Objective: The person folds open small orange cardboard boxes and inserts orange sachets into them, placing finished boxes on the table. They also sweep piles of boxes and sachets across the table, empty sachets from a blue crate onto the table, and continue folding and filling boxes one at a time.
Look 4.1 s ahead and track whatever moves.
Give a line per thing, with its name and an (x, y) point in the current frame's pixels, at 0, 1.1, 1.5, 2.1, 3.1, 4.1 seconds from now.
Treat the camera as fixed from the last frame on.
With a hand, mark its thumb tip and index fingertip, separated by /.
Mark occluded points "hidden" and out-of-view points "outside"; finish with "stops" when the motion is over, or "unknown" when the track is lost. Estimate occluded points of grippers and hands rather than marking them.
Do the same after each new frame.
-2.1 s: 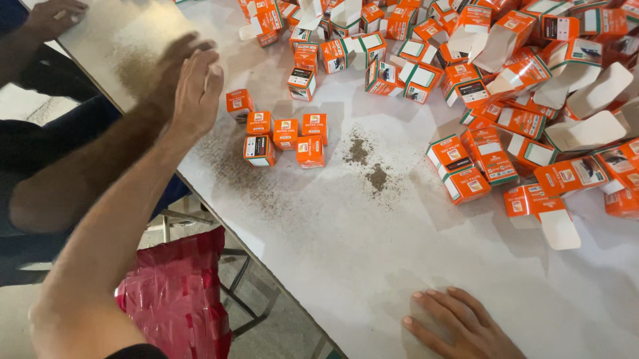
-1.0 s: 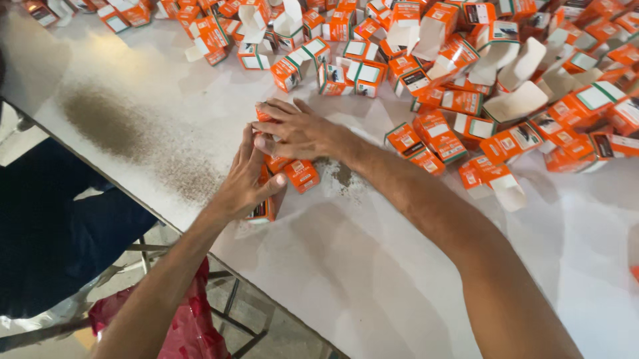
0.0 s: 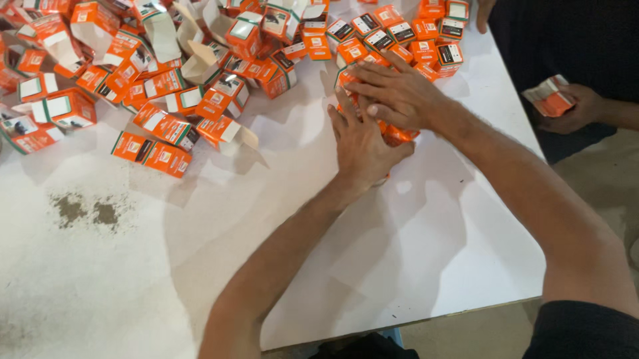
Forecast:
bunch of small orange boxes: (384, 120) (402, 69) (402, 69) (402, 69) (402, 69) hidden
bunch of small orange boxes: hidden outside outside outside (278, 209) (418, 89)
left hand: (410, 148)/(368, 94) (378, 181)/(351, 123) outside outside (282, 187)/(266, 151) (429, 123)/(392, 73)
right hand: (366, 111)/(350, 80) (470, 28)/(504, 6) (318, 144)/(320, 90) outside (270, 286)/(286, 190) (499, 19)/outside

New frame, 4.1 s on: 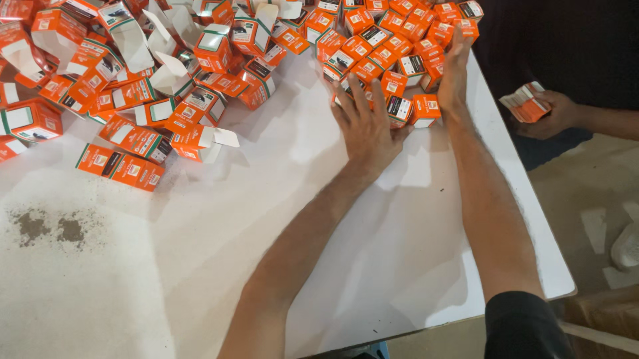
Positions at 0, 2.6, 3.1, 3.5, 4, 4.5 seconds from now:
bunch of a few small orange boxes: hidden outside (188, 223) (246, 206) (296, 169) (359, 121)
left hand: (409, 132)/(371, 82) outside (211, 241)/(183, 203) (99, 229)/(37, 205) (268, 142)/(272, 118) (377, 138)/(349, 106)

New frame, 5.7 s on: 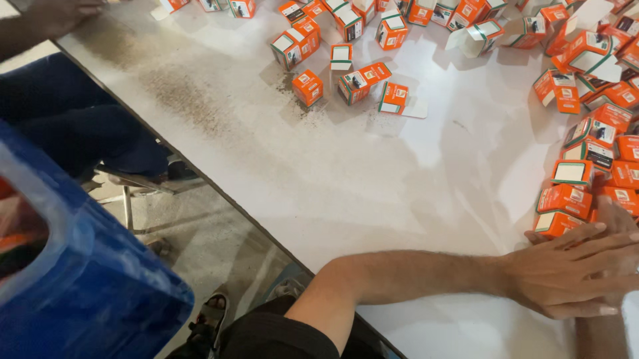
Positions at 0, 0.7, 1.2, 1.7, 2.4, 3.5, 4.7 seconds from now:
small orange cardboard box: (394, 98) (394, 98) (394, 98) (346, 90) (526, 112) (580, 107) (580, 107)
left hand: (605, 311)/outside (593, 307)/(624, 284) (169, 221)/(182, 205) (189, 195)/(202, 164) outside outside (157, 145)/(191, 102)
right hand: (534, 225)/(601, 199) (522, 228)/(600, 202) (587, 241)/(638, 211) (355, 97)/(328, 74) (516, 124)/(539, 97) (382, 250)/(393, 202) (366, 248)/(394, 194)

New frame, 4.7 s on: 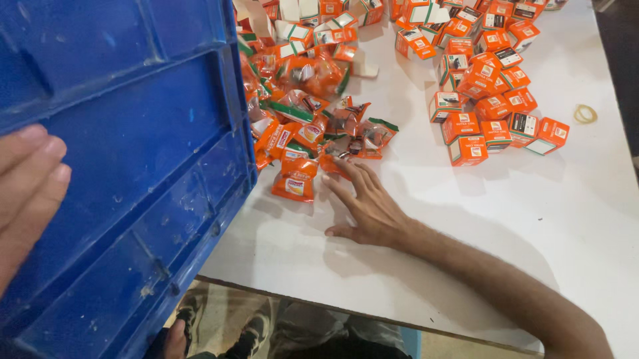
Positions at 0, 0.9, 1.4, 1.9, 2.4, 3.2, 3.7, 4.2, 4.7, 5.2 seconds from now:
blue plastic crate: (120, 165) (174, 117) (158, 102) (187, 102) (180, 85) (89, 87) outside outside hidden hidden
pile of orange sachets: (305, 105) (305, 105) (305, 105) (305, 105) (305, 105) (305, 105) (143, 116) (127, 94) (96, 69) (89, 29)
left hand: (71, 234)/(92, 181) (177, 201)/(75, 217) (220, 187)/(130, 182) (223, 187)/(125, 189) (236, 167)/(144, 157) (206, 154)/(101, 145) (203, 145)/(104, 135) (198, 143)/(96, 118) (185, 111)/(84, 96) (106, 15)/outside
right hand: (328, 235)/(326, 177) (321, 214)/(320, 166) (318, 211)/(321, 166) (320, 210)/(321, 166) (321, 210)/(323, 168) (318, 211)/(318, 167) (213, 177)/(234, 77) (179, 144)/(184, 44) (169, 116)/(170, 18) (108, 21)/outside

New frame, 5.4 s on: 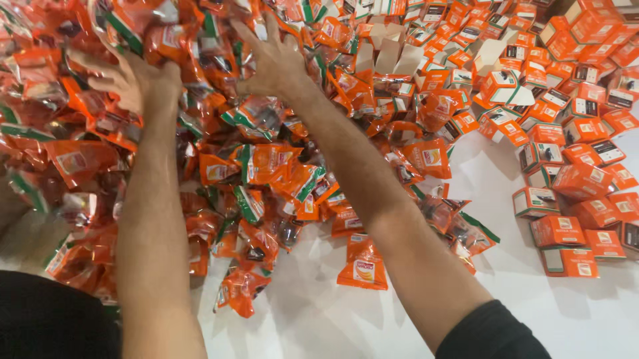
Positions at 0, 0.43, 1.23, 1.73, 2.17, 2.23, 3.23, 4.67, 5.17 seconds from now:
small orange cardboard box: (503, 126) (503, 126) (498, 155) (498, 341) (449, 312) (450, 313) (438, 310) (443, 320) (551, 271)
pile of orange sachets: (200, 115) (243, 111) (258, 179) stops
orange sachet: (363, 265) (363, 265) (363, 265) (363, 265) (378, 265) (373, 283) (445, 320) hidden hidden
left hand: (167, 57)/(83, 14) (194, 89)/(133, 72) (454, 278)/(473, 239) (476, 352)/(477, 301) (379, 301)/(386, 252) (372, 316)/(383, 265) (436, 309)/(436, 294) (434, 334)/(439, 323) (455, 220)/(464, 212)
right hand: (217, 90)/(220, 1) (310, 164)/(312, 118) (528, 151)/(525, 143) (487, 355)/(495, 294) (442, 335)/(456, 297) (442, 336)/(454, 297) (428, 334)/(439, 295) (440, 330)/(452, 308) (526, 283)/(557, 260)

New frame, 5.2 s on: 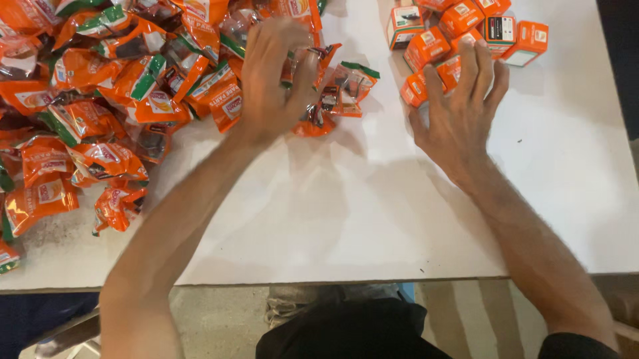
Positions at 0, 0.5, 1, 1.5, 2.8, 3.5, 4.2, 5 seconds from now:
small orange cardboard box: (417, 89) (427, 45) (427, 45) (427, 45) (427, 45) (427, 45) (427, 45) hidden
small orange cardboard box: hidden outside (357, 146) (357, 162) (337, 156) (338, 160) (398, 87) (438, 47)
orange sachet: (313, 118) (313, 118) (312, 113) (328, 171) (336, 159) hidden hidden hidden
left hand: (309, 57)/(308, 39) (391, 35)/outside (308, 152)/(318, 117) (315, 174)/(314, 161) (329, 144)/(328, 148) (337, 175)/(339, 160) (319, 132)/(316, 110) unknown
right hand: (400, 109)/(418, 74) (394, 122)/(420, 72) (354, 169)/(366, 128) (344, 185)/(348, 148) (342, 178)/(343, 153) (344, 178)/(364, 147) (390, 109)/(401, 68) (387, 98)/(416, 45)

